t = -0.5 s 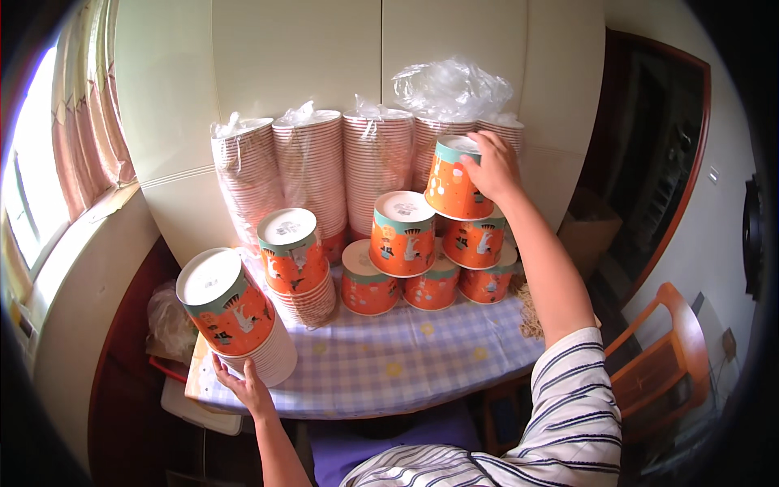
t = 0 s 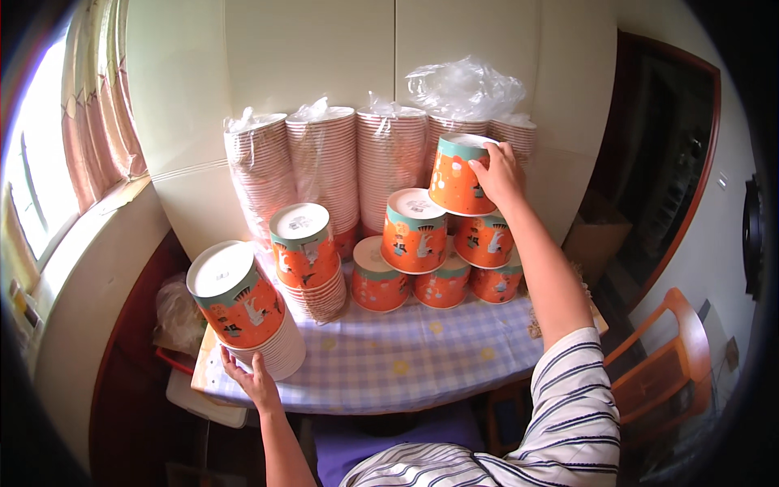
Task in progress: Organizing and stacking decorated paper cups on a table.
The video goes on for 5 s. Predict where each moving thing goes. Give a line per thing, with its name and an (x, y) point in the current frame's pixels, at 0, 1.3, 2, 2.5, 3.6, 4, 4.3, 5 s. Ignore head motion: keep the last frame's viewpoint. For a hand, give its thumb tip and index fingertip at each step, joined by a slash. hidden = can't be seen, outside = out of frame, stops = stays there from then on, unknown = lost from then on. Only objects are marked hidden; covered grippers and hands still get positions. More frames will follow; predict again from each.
orange and teal paper cup: (236, 295) (233, 289) (375, 272) (385, 351) (443, 340) (443, 332) (446, 329) (440, 333)
stack of orange cups with dense white rims: (256, 326) (252, 322) (247, 309) (247, 309) (232, 305) (224, 299) stops
left hand: (256, 353)/(223, 345) (275, 337)/(219, 335) (287, 355)/(237, 340) (350, 364)/(337, 355) (281, 354)/(269, 330) (260, 355)/(250, 331) (299, 349)/(286, 327) (294, 303)/(286, 294)
right hand: (474, 163)/(489, 144) (223, 282)/(226, 270) (429, 247)/(429, 249) (442, 328)/(433, 332) (478, 334)/(470, 327) (478, 328)/(470, 323) (480, 319)/(475, 315) (331, 235)/(334, 209)

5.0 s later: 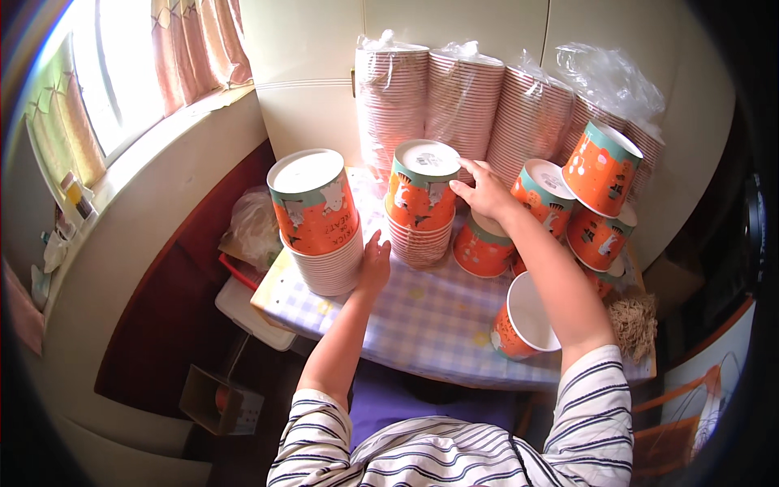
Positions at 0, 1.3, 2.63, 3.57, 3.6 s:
left hand: (387, 242)/(379, 231) (396, 220)/(390, 212) (400, 259)/(387, 246) (459, 309)/(463, 305) (458, 309)/(462, 305)
right hand: (454, 182)/(461, 157) (450, 177)/(452, 174) (500, 217)/(499, 206) (617, 325)/(617, 326) (614, 324)/(614, 325)

